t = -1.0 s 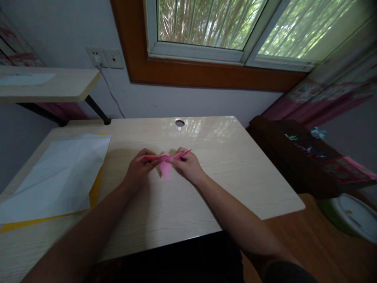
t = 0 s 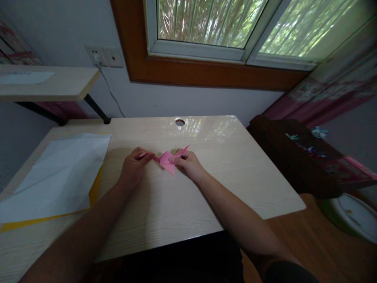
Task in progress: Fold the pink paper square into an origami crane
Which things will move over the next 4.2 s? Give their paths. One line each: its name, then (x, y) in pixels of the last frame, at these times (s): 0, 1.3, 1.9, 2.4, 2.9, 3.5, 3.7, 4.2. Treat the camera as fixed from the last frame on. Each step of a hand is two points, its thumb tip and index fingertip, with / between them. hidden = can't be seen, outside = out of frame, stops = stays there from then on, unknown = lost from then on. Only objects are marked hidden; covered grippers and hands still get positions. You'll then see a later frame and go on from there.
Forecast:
left hand: (154, 155)/(152, 158) (150, 152)/(154, 155) (158, 157)/(157, 151) (159, 161)/(154, 146) (158, 159)/(151, 144) (159, 162)/(153, 145) (159, 162)/(157, 151) (158, 158)/(153, 146)
right hand: (170, 159)/(175, 163) (173, 156)/(174, 157) (170, 163)/(171, 161) (168, 167)/(169, 149) (168, 165)/(173, 154) (166, 166)/(171, 159) (166, 167)/(170, 160) (169, 165)/(172, 153)

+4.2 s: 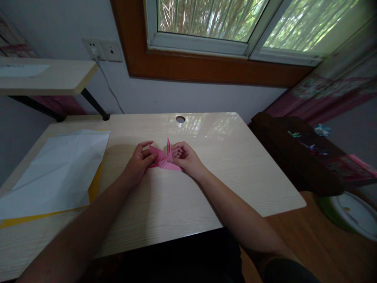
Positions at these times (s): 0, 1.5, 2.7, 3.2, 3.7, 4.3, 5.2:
pink origami crane: (164, 160) (163, 158) (164, 160) (163, 160) (161, 154) (166, 153) (167, 152)
left hand: (157, 155)/(153, 143) (159, 155)/(156, 154) (159, 157)/(156, 158) (160, 158)/(157, 157) (157, 155)/(158, 152) (160, 157)/(156, 142) (152, 149)/(152, 146)
right hand: (169, 162)/(172, 150) (168, 157)/(171, 158) (169, 160)/(176, 163) (169, 159)/(172, 159) (171, 156)/(172, 146) (173, 152)/(172, 152) (173, 149)/(172, 148)

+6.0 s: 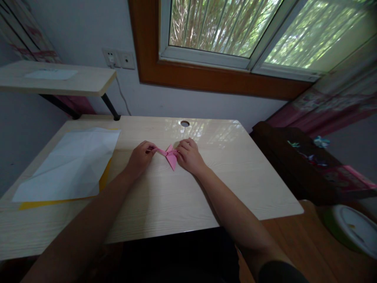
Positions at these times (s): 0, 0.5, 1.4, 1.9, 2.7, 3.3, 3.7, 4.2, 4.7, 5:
pink origami crane: (170, 156) (169, 157) (167, 157) (163, 154) (166, 154) stops
left hand: (158, 149)/(157, 149) (163, 155)/(161, 153) (166, 159)/(156, 136) (160, 151)/(146, 130) (162, 153)/(155, 136) (161, 154)/(146, 131) (157, 150)/(156, 145) (162, 156)/(163, 151) stops
right hand: (176, 153)/(175, 153) (174, 155)/(173, 156) (172, 155)/(172, 156) (176, 152)/(179, 140) (173, 155)/(174, 152) (176, 154)/(176, 153) (176, 154)/(176, 153) (175, 155)/(175, 153) (173, 155)/(173, 153) (172, 157)/(172, 156)

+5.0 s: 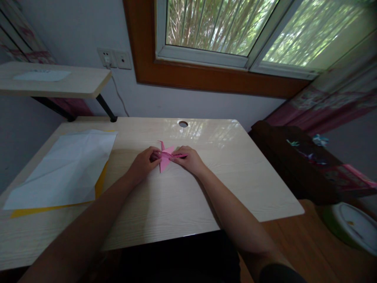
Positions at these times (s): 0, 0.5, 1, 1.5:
left hand: (160, 160)/(161, 154) (160, 154)/(158, 147) (160, 157)/(157, 155) (161, 157)/(158, 157)

